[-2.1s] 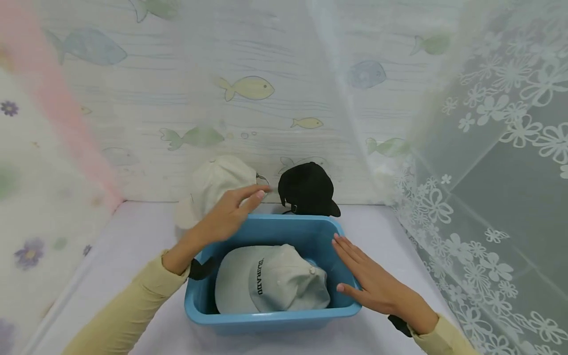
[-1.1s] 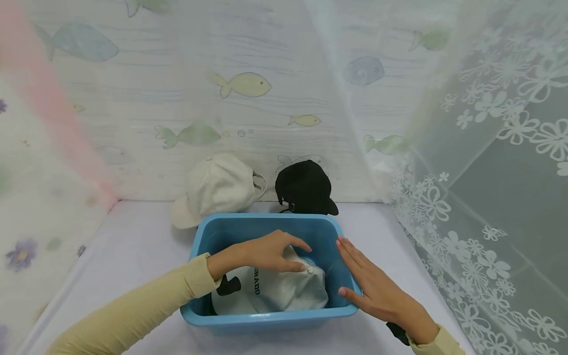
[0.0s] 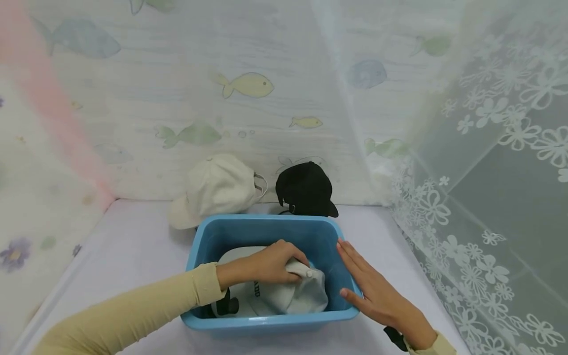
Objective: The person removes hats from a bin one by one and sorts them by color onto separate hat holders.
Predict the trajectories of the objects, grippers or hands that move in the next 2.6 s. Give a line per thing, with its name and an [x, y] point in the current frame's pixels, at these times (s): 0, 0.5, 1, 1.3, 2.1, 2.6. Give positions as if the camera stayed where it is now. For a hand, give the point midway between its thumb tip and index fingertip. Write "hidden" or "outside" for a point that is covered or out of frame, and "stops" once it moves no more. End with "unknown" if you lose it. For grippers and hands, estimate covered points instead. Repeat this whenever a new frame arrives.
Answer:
white cap with black lettering: [277, 289] [279, 286] [281, 283] [285, 276] [275, 240] [258, 184]
left hand: [303, 275] [304, 268] [301, 258] [298, 250] [274, 203] [244, 144]

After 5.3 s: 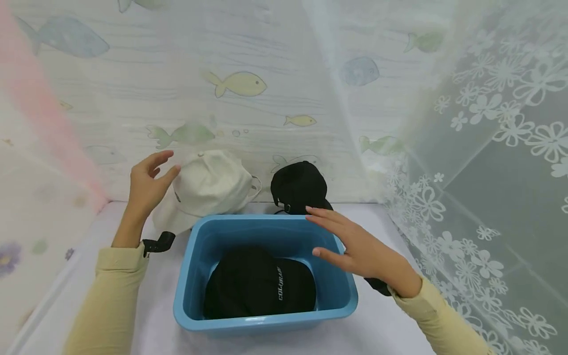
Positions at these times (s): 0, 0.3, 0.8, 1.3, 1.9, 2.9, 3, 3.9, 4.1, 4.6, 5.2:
left hand: [173, 157] [144, 186] [152, 218] [161, 210] [156, 195] [164, 198] [165, 200] [170, 205] [169, 206] [160, 217] [157, 202]
right hand: [306, 234] [273, 190] [244, 164] [239, 166] [229, 167] [230, 178] [229, 180] [232, 182] [233, 182] [243, 178] [252, 184]

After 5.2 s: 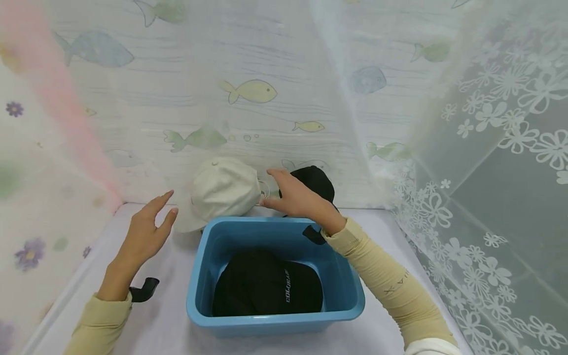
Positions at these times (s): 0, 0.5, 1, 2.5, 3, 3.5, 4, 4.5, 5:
black cap with white lettering: [266, 285] [266, 285] [266, 285] [268, 290] [267, 289] [268, 287] [266, 279] [267, 273] [279, 263]
left hand: [173, 200] [201, 243] [212, 258] stops
right hand: [261, 186] [249, 246] [239, 267] [254, 278] [254, 280] [255, 279] [260, 264] [268, 251] [282, 238]

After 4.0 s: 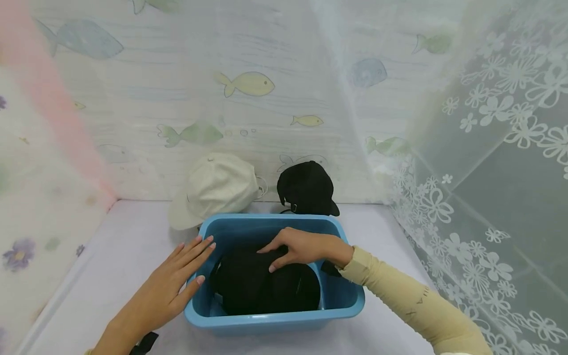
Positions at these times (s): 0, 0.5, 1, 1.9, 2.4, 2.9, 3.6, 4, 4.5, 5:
black cap with white lettering: [265, 279] [269, 274] [282, 264] [312, 189] [325, 175] [314, 184] [310, 189] stops
left hand: [208, 261] [208, 262] [209, 263] [207, 261] [209, 263] [208, 264] [209, 260] [209, 260] [211, 264] [248, 225]
right hand: [260, 264] [269, 252] [284, 238] [318, 158] [330, 145] [312, 160] [305, 169] [303, 170] [305, 170] [324, 156]

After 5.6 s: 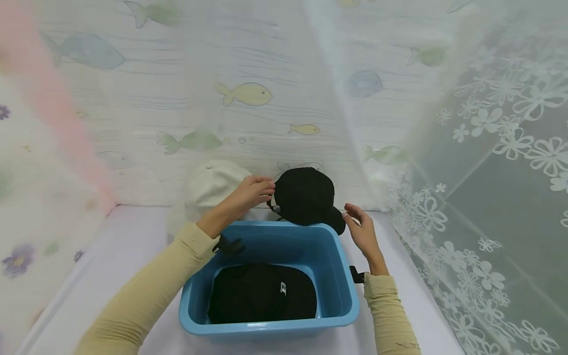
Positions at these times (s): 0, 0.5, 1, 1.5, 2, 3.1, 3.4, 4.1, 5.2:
left hand: [271, 181] [273, 184] [280, 184] [281, 179] [278, 187] [277, 186] [287, 183] [233, 226] [204, 270]
right hand: [343, 208] [339, 215] [336, 213] [339, 204] [337, 206] [346, 208] [347, 208] [292, 243] [229, 292]

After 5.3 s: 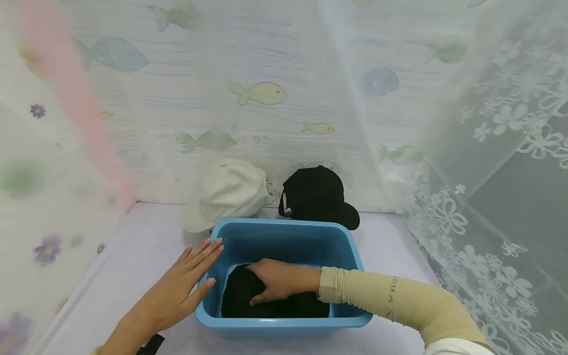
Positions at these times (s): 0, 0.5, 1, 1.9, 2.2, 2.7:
black cap with small white logo: [273, 301] [272, 297] [268, 293] [267, 286] [268, 284] [275, 267]
right hand: [244, 287] [252, 291] [252, 289] [260, 282] [263, 273] [275, 248]

